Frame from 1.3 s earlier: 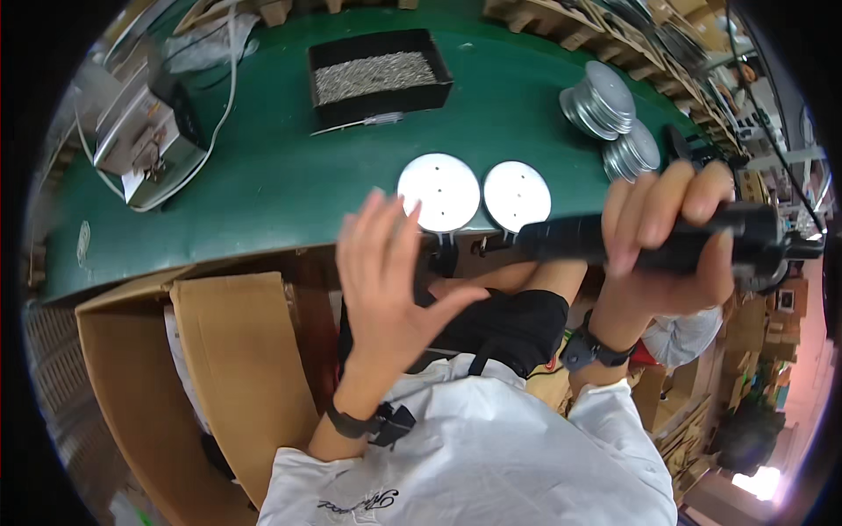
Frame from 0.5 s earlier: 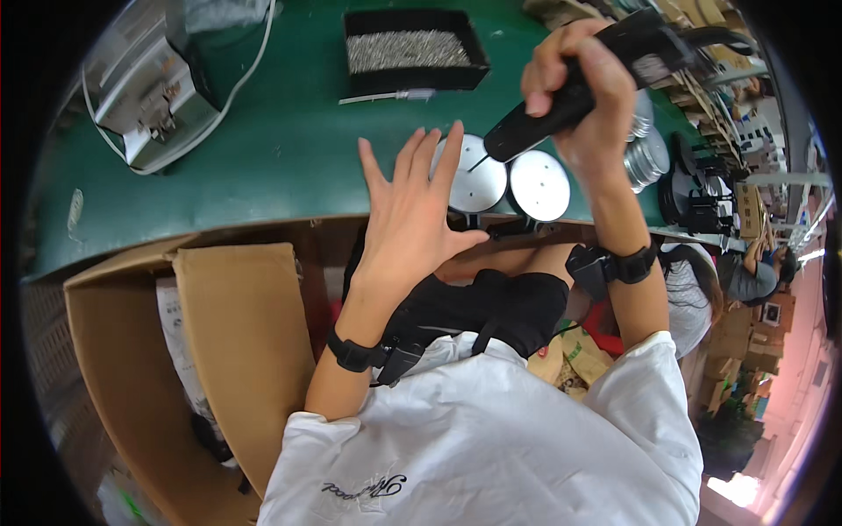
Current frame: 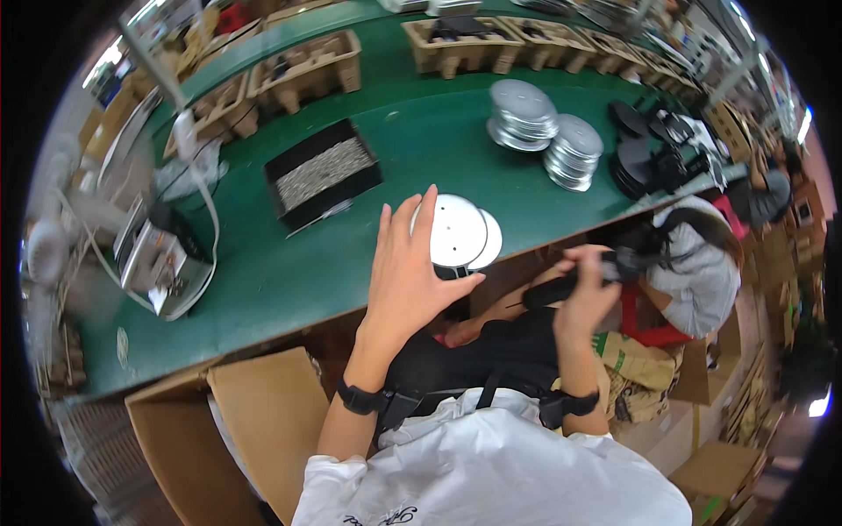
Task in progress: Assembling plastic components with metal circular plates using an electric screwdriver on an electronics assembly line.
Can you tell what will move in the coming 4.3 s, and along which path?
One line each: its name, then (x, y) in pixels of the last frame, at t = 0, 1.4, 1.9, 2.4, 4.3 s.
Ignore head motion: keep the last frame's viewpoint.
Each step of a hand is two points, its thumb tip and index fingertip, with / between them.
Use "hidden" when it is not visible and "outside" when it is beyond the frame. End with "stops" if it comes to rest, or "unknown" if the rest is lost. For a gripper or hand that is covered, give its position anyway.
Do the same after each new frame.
black electric screwdriver: (579, 277) (557, 244) stops
black round holder with metal plate: (450, 231) (626, 124) hidden hidden hidden
black round holder with metal plate: (482, 239) (640, 161) hidden hidden hidden
black round plastic holder: hidden hidden hidden (285, 525) (150, 497)
black round plastic holder: hidden hidden hidden (325, 508) (210, 460)
left hand: (473, 277)/(433, 193) (420, 337)/(412, 307) (197, 431)/(184, 418) outside/(309, 521) (194, 485)/(171, 476)
right hand: (588, 248)/(585, 250) (630, 145)/(626, 118) (639, 155)/(633, 131) (632, 204)/(642, 189) (587, 292)/(581, 254)

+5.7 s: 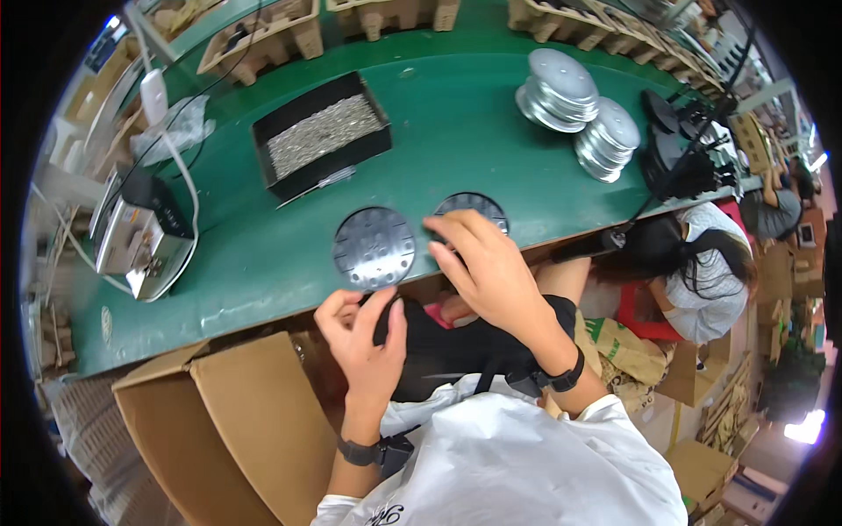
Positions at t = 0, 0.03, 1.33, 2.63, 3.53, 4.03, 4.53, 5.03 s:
black electric screwdriver: (588, 246) (588, 246) (588, 246) (588, 246) (588, 246) (588, 246) (592, 245) (510, 283)
black round plastic holder: (374, 247) (375, 248) (359, 257) (359, 257) (376, 255) stops
round metal plate: (563, 74) (563, 74) (456, 229) stops
round metal plate: hidden hidden (557, 81) (557, 82) (364, 255) (368, 250) (375, 254) (375, 254)
left hand: (405, 307)/(399, 286) (404, 306)/(393, 281) (469, 284)/(428, 211) (448, 289)/(403, 210) (419, 291)/(344, 239) (417, 293)/(347, 231) (326, 137)/(311, 115) (309, 113)/(297, 115)
right hand: (438, 253)/(438, 222) (444, 260)/(440, 230) (507, 242)/(480, 215) (550, 104)/(555, 77) (418, 265)/(414, 224) (415, 277)/(407, 236) (601, 245)/(624, 234) (501, 296)/(514, 259)

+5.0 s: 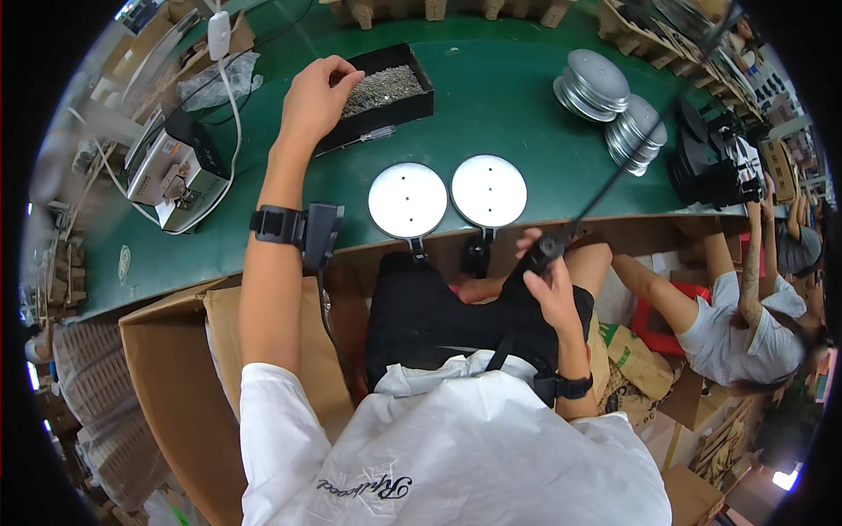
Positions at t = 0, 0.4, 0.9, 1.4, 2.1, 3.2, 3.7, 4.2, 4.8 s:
black electric screwdriver: (533, 264) (572, 256) (619, 308) (614, 301) (561, 103) (660, 278) (622, 287) (520, 238) (419, 121)
left hand: (361, 74)/(349, 75) (439, 217)/(424, 211) (471, 299)/(473, 284) (477, 321)/(482, 305) (387, 94)/(379, 85) (435, 184)/(428, 175) (470, 293)/(467, 278) (465, 304)/(459, 274) (438, 253)/(386, 162)
right hand: (523, 272)/(539, 239) (548, 260)/(556, 244) (750, 395)/(747, 326) (736, 357)/(722, 296) (557, 38)/(551, 53) (787, 337)/(778, 267) (782, 347)/(764, 267) (730, 207)/(625, 133) (399, 20)/(386, 51)

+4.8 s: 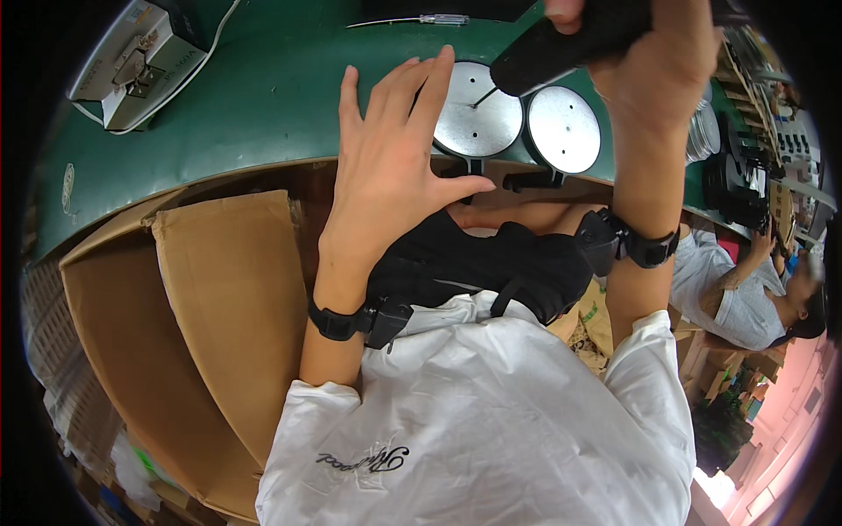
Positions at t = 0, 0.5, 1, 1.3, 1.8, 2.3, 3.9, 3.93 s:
black electric screwdriver: (599, 33) (682, 114) (717, 197) (664, 85) (602, 44) (735, 264) (632, 206) (632, 206)
black round plastic holder: (474, 113) (474, 113) (474, 113) (474, 113) (474, 113) (512, 131) (777, 199) (772, 192)
black round plastic holder: (562, 133) (562, 133) (562, 133) (562, 133) (562, 133) (562, 133) (751, 199) (745, 191)
round metal plate: (474, 109) (474, 109) (474, 109) (474, 109) (474, 109) (513, 125) hidden hidden
left hand: (481, 181)/(461, 54) (484, 137)/(486, 127) (511, 184)/(519, 182) (495, 183)/(476, 59) (489, 181)/(476, 57) (516, 193)/(514, 68) (611, 276)/(667, 234) (610, 272)/(665, 230)

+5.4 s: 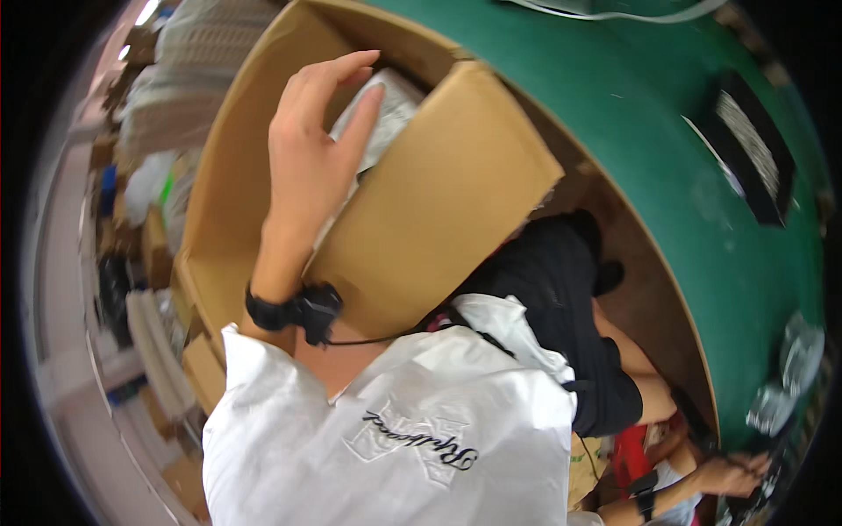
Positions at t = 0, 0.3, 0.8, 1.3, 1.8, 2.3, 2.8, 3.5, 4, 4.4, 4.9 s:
black round plastic holder: hidden (359, 189) (359, 189) (373, 181) (347, 166) (658, 88) (707, 259) (710, 277) stops
black round plastic holder: hidden hidden (399, 237) (399, 237) (372, 215) (586, 318) (713, 337) (724, 334) stops
round metal plate: (805, 352) (805, 352) (805, 352) (805, 352) (805, 352) (805, 352) (805, 352) (803, 336) (727, 326) (717, 327) (719, 322)
left hand: (379, 106)/(373, 69) (315, 242)/(308, 229) (356, 315)/(344, 296) (388, 189)/(367, 169) (350, 188)/(353, 166) (551, 148)/(535, 36) (646, 268)/(689, 201) (664, 330)/(723, 264) (670, 340)/(721, 285) stops
right hand: (756, 458)/(770, 449) (737, 422)/(751, 424) (750, 406)/(765, 408) (752, 409)/(766, 412) (741, 423)/(753, 429) (560, 352)/(602, 262) (720, 327)/(727, 303) (785, 336)/(804, 331) (690, 348)/(720, 328) (688, 354)/(711, 325) (688, 327)/(718, 327)

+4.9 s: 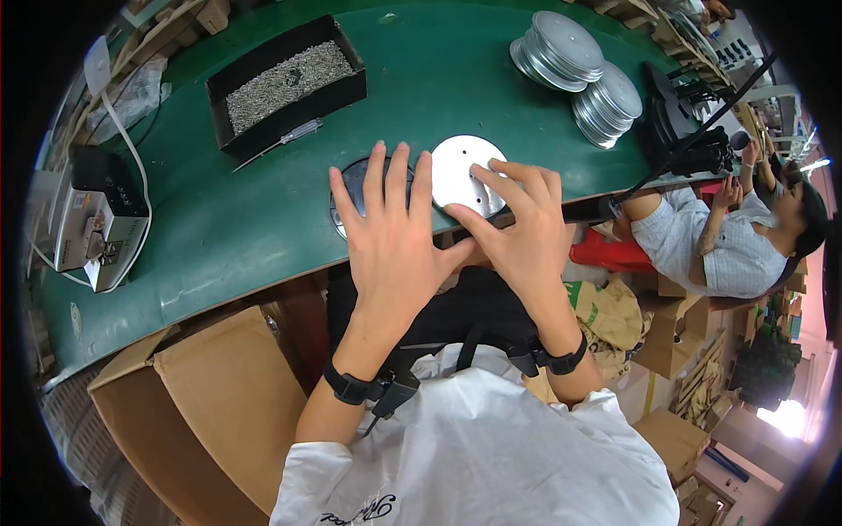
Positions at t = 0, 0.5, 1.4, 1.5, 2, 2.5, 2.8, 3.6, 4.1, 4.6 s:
black electric screwdriver: (591, 210) (591, 210) (591, 210) (591, 210) (591, 210) (591, 210) (564, 206) (515, 242) (647, 365) (624, 371)
round metal plate: (567, 41) (561, 40) (382, 200) stops
left hand: (463, 233)/(427, 161) (460, 240)/(420, 153) (384, 245)/(339, 187) (384, 246)/(340, 188) (397, 251)/(338, 192) (384, 236)/(341, 159) (304, 80)/(293, 67) (307, 130)/(303, 121) (469, 337)/(457, 325) (466, 351)/(458, 332)
right hand: (461, 213)/(480, 174) (550, 75)/(569, 41) (389, 265)/(377, 223) (392, 263)/(378, 221) (485, 253)/(485, 222) (630, 218)/(663, 217) (569, 209)/(584, 198) (486, 253)/(493, 233) (740, 434)/(755, 398) (710, 456)/(728, 412)

